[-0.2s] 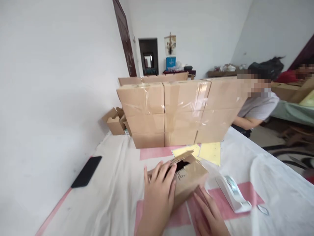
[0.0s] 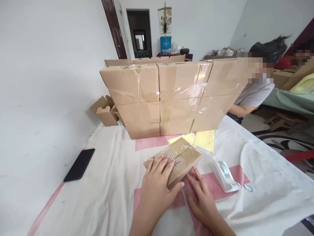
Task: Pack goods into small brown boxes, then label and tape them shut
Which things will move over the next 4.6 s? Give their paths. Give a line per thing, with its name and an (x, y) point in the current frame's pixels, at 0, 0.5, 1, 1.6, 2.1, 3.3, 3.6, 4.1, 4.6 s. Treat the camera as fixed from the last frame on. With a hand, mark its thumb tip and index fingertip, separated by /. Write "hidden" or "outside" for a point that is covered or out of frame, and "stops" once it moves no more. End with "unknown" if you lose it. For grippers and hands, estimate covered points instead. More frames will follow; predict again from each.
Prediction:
small brown box with printed text and tape: (174, 164) (171, 166) (167, 170) stops
left hand: (179, 180)/(174, 162) (168, 178)/(172, 164) (250, 210)/(251, 189) (242, 195)/(230, 164) (238, 195)/(230, 165) (237, 195)/(231, 166) (235, 194)/(231, 166) (236, 194)/(232, 166) (234, 195)/(231, 166)
right hand: (190, 191)/(185, 176) (212, 194)/(210, 186) (261, 181)/(253, 178) (241, 162)/(232, 163) (235, 157)/(225, 164) (251, 187)/(247, 190) (253, 192)/(247, 192) (239, 194)/(241, 202) (244, 194)/(249, 205)

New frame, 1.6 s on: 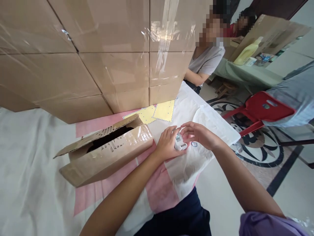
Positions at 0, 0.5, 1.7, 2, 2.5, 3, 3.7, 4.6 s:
right hand: (188, 125)/(182, 127) (183, 121)/(175, 129) (192, 145)/(190, 148) (195, 148)/(191, 149) (185, 152)/(187, 158) (189, 151)/(192, 158) (185, 143)/(193, 149) (184, 151)/(193, 158)

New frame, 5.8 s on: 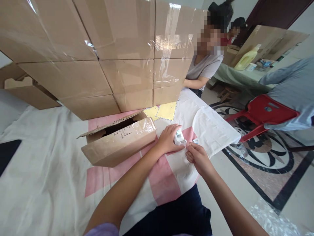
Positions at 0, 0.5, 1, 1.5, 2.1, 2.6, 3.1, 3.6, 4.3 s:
strip of clear tape: hidden hidden hidden hidden hidden (186, 147) (183, 147) (188, 148) (153, 163)
left hand: (184, 146)/(182, 126) (182, 144)/(185, 128) (180, 131)/(183, 124) (180, 129)/(183, 125) (177, 126)/(182, 126) (178, 126)/(182, 127) (178, 126)/(181, 127) (182, 136)/(182, 126) (151, 162)/(152, 166)
right hand: (185, 141)/(191, 151) (186, 149)/(192, 160) (182, 149)/(188, 159) (189, 145)/(196, 156) (188, 139)/(196, 150) (185, 146)/(191, 156) (182, 149)/(189, 154) (187, 148)/(190, 158) (158, 169)/(156, 177)

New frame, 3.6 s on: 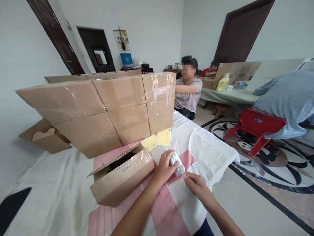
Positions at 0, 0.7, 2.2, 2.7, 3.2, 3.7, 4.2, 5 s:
small brown box with printed text and tape: (123, 176) (123, 176) (129, 176) (130, 174) (129, 173) (128, 174) (128, 172) (127, 166)
strip of clear tape: (185, 174) (149, 191) (136, 154) (139, 153) (138, 153) (136, 152) (135, 154) (131, 152)
left hand: (178, 162)/(177, 152) (147, 192)/(149, 197) (136, 155)/(133, 159) (139, 155)/(136, 157) (139, 156)/(135, 156) (133, 152)/(129, 145) (138, 154)/(130, 149) (131, 150)/(131, 150)
right hand: (184, 175)/(190, 185) (154, 200)/(153, 209) (145, 158)/(139, 158) (146, 156)/(139, 156) (146, 156)/(139, 157) (146, 157)/(139, 157) (145, 159)/(139, 158) (173, 133)/(169, 131)

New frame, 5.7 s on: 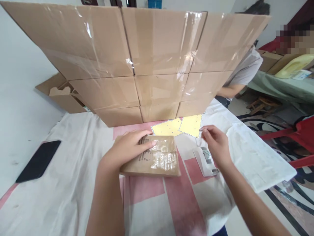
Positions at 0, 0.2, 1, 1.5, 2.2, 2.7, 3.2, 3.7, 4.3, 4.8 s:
small brown box with printed text and tape: (149, 156) (148, 160) (150, 162) (148, 162) (147, 163) (149, 165) (149, 168) (248, 154) (239, 119) (224, 102)
small blue-edged white label: (201, 130) (183, 158) (175, 168) (174, 170) hidden hidden hidden hidden hidden (224, 105)
left hand: (155, 141)/(154, 134) (153, 143)/(151, 135) (158, 145)/(155, 141) (156, 146)/(154, 141) (155, 145)/(156, 138) (161, 147)/(162, 141) (161, 148)/(161, 140) unknown
right hand: (203, 130)/(199, 131) (185, 163)/(182, 159) (178, 178)/(173, 165) (182, 177)/(175, 171) (187, 160)/(184, 148) (187, 159)/(173, 159) (168, 208)/(184, 153) (271, 194)/(309, 166) (233, 132)/(267, 127) (222, 129)/(221, 130)

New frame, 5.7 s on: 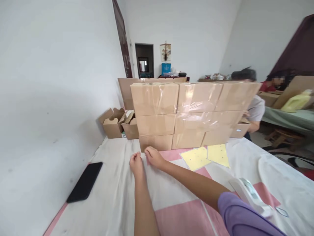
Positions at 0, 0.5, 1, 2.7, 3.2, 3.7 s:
green and white drink carton: hidden (123, 133) (125, 130) (182, 186) outside (222, 184)
left hand: (141, 152)/(140, 155) (125, 157)/(127, 160) (108, 131)/(103, 132) unknown
right hand: (146, 152)/(144, 155) (121, 137)/(123, 131) (122, 137)/(122, 132) (184, 182)/(177, 185) outside/(311, 164) (231, 200)/(224, 182)

